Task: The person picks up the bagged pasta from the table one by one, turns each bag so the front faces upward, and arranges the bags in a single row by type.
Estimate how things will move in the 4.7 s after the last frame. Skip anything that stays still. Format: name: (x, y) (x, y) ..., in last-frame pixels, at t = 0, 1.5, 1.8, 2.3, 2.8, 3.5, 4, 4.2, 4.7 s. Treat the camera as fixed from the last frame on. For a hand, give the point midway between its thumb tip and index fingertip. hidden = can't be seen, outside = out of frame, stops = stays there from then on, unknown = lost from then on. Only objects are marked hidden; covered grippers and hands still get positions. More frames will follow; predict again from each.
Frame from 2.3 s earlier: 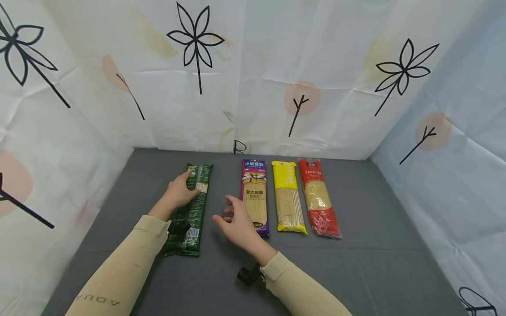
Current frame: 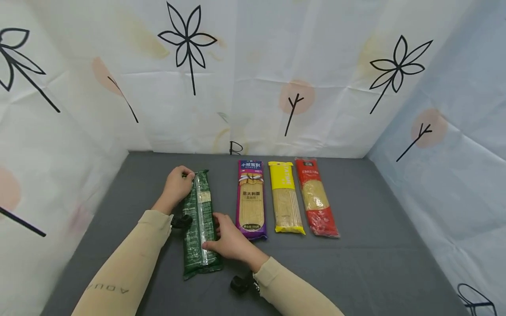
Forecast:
green bag of spaghetti: (201, 221) (207, 205) (209, 203) (217, 190) (224, 176) (217, 176) stops
left hand: (191, 175) (193, 156) (196, 155) (204, 154) (212, 156) (206, 160) stops
right hand: (205, 230) (211, 213) (213, 210) (220, 201) (231, 190) (227, 195) (226, 199) (226, 201) (227, 204)

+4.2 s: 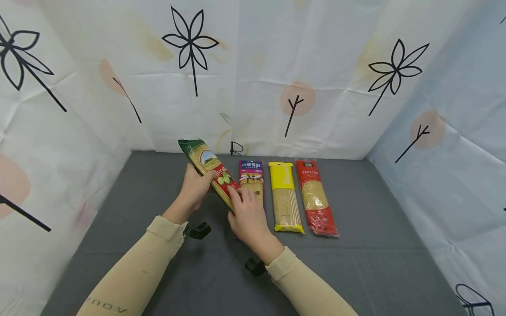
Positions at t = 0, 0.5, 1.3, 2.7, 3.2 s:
green bag of spaghetti: (217, 177) (218, 179) (219, 184) (210, 201) (210, 201)
left hand: (207, 164) (207, 163) (207, 160) (204, 190) (201, 196)
right hand: (227, 200) (227, 203) (231, 206) (214, 217) (210, 216)

